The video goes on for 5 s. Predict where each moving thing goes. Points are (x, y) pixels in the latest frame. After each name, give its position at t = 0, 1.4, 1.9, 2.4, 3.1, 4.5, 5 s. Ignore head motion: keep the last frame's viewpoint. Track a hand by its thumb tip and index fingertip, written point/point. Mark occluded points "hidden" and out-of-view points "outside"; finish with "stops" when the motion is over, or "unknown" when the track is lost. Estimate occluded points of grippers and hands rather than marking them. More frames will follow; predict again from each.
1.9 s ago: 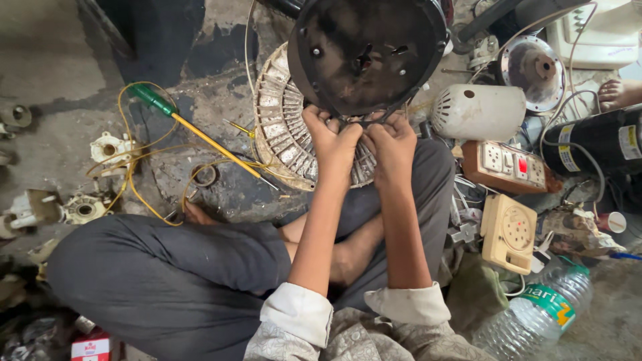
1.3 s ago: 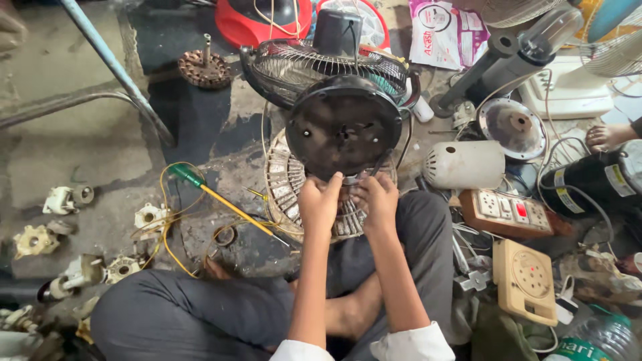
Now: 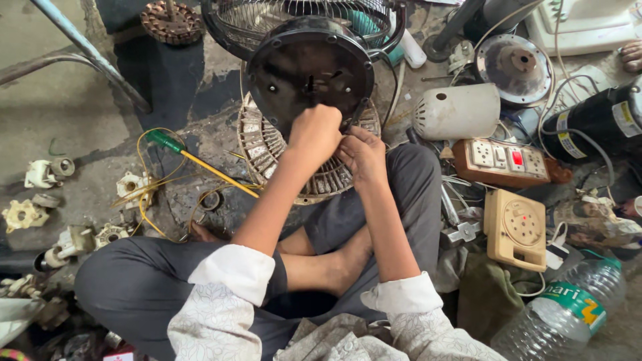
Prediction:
black table fan with round base: (309, 48) (320, 49) (330, 38) (326, 37) outside outside (352, 127)
dirty white plastic cable spool: (306, 140) (306, 140) (319, 135) (305, 130) (210, 115) (188, 86) (188, 86)
left hand: (334, 131)/(332, 128) (259, 138)/(241, 140) (288, 152)/(278, 148) (257, 136)/(259, 136) (129, 115)/(137, 120) outside (307, 128)/(310, 81)
right hand: (345, 136)/(345, 132) (363, 123)/(368, 126) (373, 99)/(382, 80) (356, 94)/(363, 79) (393, 22)/(395, 15) outside (357, 227)/(354, 185)

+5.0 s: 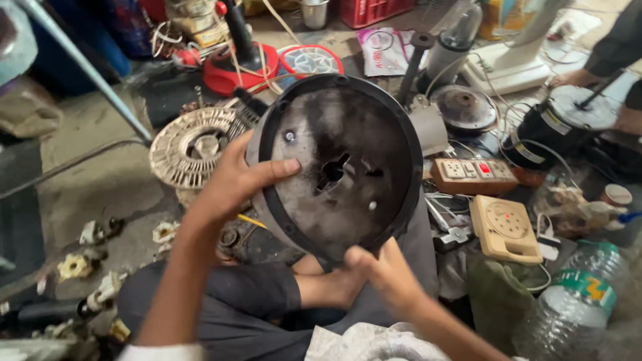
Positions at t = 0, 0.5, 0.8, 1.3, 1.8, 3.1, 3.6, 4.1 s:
black table fan with round base: (331, 165) (352, 217) (334, 199) (353, 199) (357, 196) (362, 201) (358, 198) (368, 202)
left hand: (297, 168)/(297, 140) (359, 204)/(362, 191) (349, 199)/(353, 181) (396, 260)/(378, 212) (357, 294)/(347, 283) (390, 279)/(383, 260) (375, 278)/(367, 266) (373, 280)/(358, 264)
right hand: (350, 248)/(345, 218) (412, 214)/(409, 201) (387, 218)/(388, 210) (447, 247)/(454, 241) (460, 241)/(458, 237) (483, 229)/(485, 228) (472, 241)/(472, 233) (472, 239)/(480, 240)

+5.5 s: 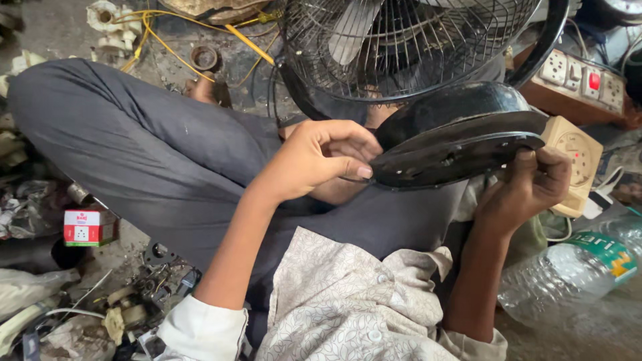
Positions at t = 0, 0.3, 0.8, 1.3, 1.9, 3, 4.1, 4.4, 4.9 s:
black table fan with round base: (421, 75) (422, 77) (421, 82) (437, 76) (422, 64) (409, 33) (416, 22) (375, 51) (379, 50)
left hand: (367, 172)/(376, 154) (365, 182)/(370, 164) (369, 183)/(367, 169) (393, 187)/(398, 167) (384, 168)/(379, 158) (456, 154)/(492, 127) (444, 145)/(453, 121) (459, 129)/(458, 128) (456, 126)/(458, 126)
right hand: (525, 149)/(534, 162) (527, 148)/(538, 162) (531, 148)/(539, 162) (561, 163)/(557, 174) (540, 154)/(543, 149) (492, 150)/(502, 143) (443, 141)/(455, 125) (449, 142)/(475, 130) (453, 143)/(476, 138)

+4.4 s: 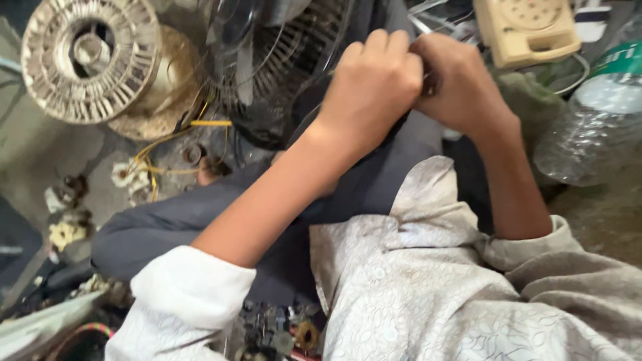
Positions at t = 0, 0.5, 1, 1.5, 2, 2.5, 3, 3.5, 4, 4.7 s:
black table fan with round base: (291, 70) (295, 66) (299, 55) (289, 67) (297, 84) (314, 92) (313, 86) (297, 79) (300, 83) (304, 111)
left hand: (400, 73)/(397, 73) (397, 72)/(398, 71) (377, 114)/(369, 103) (340, 145)/(323, 130) (311, 160)/(301, 145) (300, 167)/(275, 158) (303, 172)/(273, 165) (322, 158)/(318, 145) (323, 159)/(319, 148) (366, 209)/(351, 193)
right hand: (406, 86)/(417, 61) (412, 83)/(425, 66) (398, 112)/(405, 104) (371, 145)/(386, 130) (389, 137)/(392, 123) (419, 136)/(427, 121) (409, 148)/(419, 132) (396, 143)/(395, 130) (395, 146)/(393, 130) (409, 175)/(405, 159)

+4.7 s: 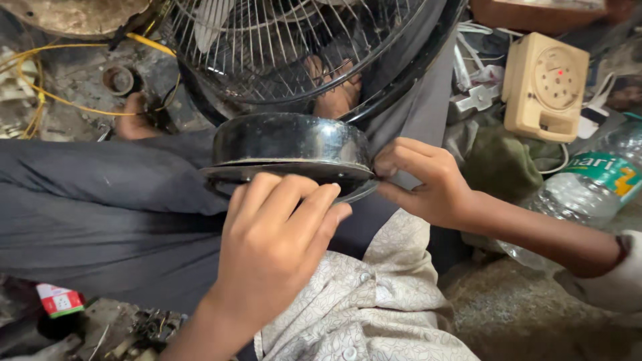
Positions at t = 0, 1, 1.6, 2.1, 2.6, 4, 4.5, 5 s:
black table fan with round base: (301, 75) (295, 79) (290, 66) (295, 64) (297, 46) (297, 99) (294, 98) (295, 107)
left hand: (341, 222)/(331, 198) (335, 204)/(325, 197) (331, 176)/(324, 165) (315, 165)/(313, 151) (327, 151)/(320, 142) (335, 239)/(318, 243) (333, 243)/(317, 246) (343, 274)/(342, 274)
right hand: (381, 187)/(386, 171) (369, 199)/(368, 178) (361, 171)/(361, 165) (351, 167)/(351, 159) (375, 143)/(376, 140) (356, 225)/(376, 200) (370, 228)/(356, 200) (373, 229)/(368, 206)

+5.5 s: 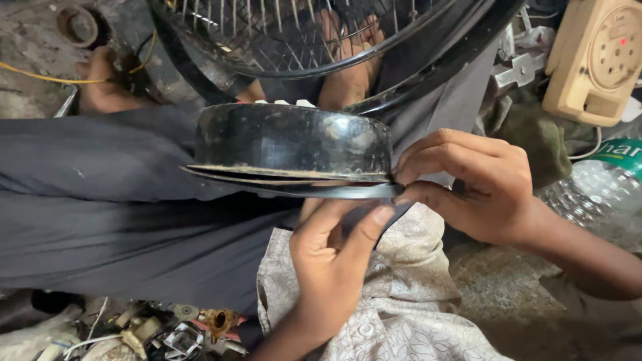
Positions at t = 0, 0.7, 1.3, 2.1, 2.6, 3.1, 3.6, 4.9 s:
black table fan with round base: (311, 65) (303, 63) (312, 8) (313, 2) outside outside outside outside
left hand: (379, 214)/(372, 197) (380, 193)/(357, 178) (354, 152)/(343, 153) (347, 139)/(337, 140) (328, 129)/(318, 138) (321, 149)/(317, 144) (314, 126)/(297, 140) (235, 93)/(213, 80)
right hand: (401, 193)/(410, 170) (396, 164)/(407, 148) (378, 141)/(385, 126) (381, 135)/(372, 115) (362, 140)/(365, 119) (356, 146)/(357, 121) (335, 135)/(350, 115) (394, 43)/(397, 28)

